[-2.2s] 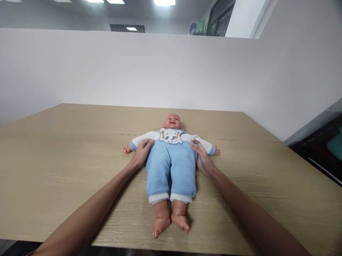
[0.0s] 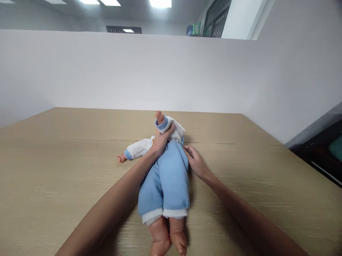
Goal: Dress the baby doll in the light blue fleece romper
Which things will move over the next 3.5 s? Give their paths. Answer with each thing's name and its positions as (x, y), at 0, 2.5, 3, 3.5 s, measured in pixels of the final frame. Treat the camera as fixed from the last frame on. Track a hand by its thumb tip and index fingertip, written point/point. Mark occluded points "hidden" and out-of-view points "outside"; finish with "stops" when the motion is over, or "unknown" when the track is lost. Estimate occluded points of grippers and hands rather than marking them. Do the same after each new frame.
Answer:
baby doll: (168, 160) hidden hidden (161, 156)
light blue fleece romper: (167, 176) hidden hidden (159, 168)
right hand: (183, 150)/(180, 151) (169, 157)/(168, 154) (187, 163)/(187, 161) (190, 157)/(189, 154)

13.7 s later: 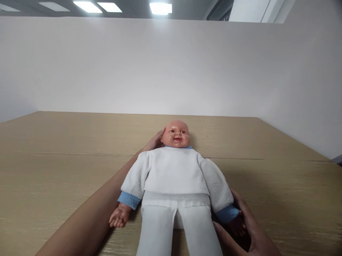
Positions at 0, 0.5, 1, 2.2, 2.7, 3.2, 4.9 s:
baby doll: (175, 192) (177, 194) (174, 203) stops
left hand: (166, 128)/(178, 132) (169, 131)/(177, 133) (155, 134)/(162, 133) outside unknown

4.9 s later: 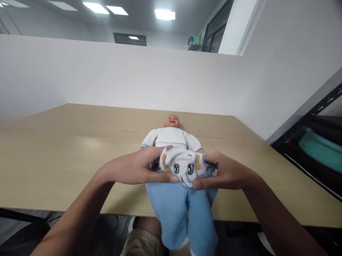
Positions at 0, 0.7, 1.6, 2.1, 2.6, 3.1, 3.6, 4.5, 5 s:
light blue fleece romper: (183, 193) (172, 140) (179, 134) (183, 133) (180, 129) (178, 159) (175, 184) (169, 183) (170, 176)
left hand: (178, 179)/(177, 168) (177, 119)/(177, 120) (171, 123)/(175, 127) (169, 124)/(171, 129) (167, 134)/(170, 132) (171, 155)/(170, 154) (160, 179)/(160, 177) (155, 182)/(156, 179) (156, 176)/(153, 165)
right hand: (194, 179)/(189, 167) (180, 142)/(174, 135) (187, 152)/(171, 137) (194, 144)/(174, 138) unknown

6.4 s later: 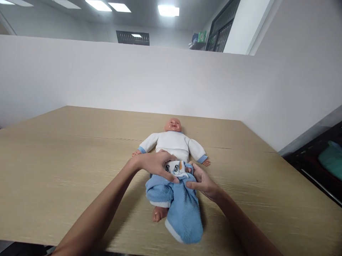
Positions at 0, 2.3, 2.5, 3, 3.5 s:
light blue fleece romper: (177, 196) (180, 185) (181, 186) (179, 186) (180, 201)
left hand: (176, 184)/(176, 172) (177, 183)/(182, 180) (180, 181)/(184, 180) (179, 181)/(186, 181) (184, 193)/(186, 188)
right hand: (187, 185)/(186, 170) (196, 183)/(187, 188) (208, 198)/(191, 196) (195, 191)/(187, 181) (190, 206)/(192, 195)

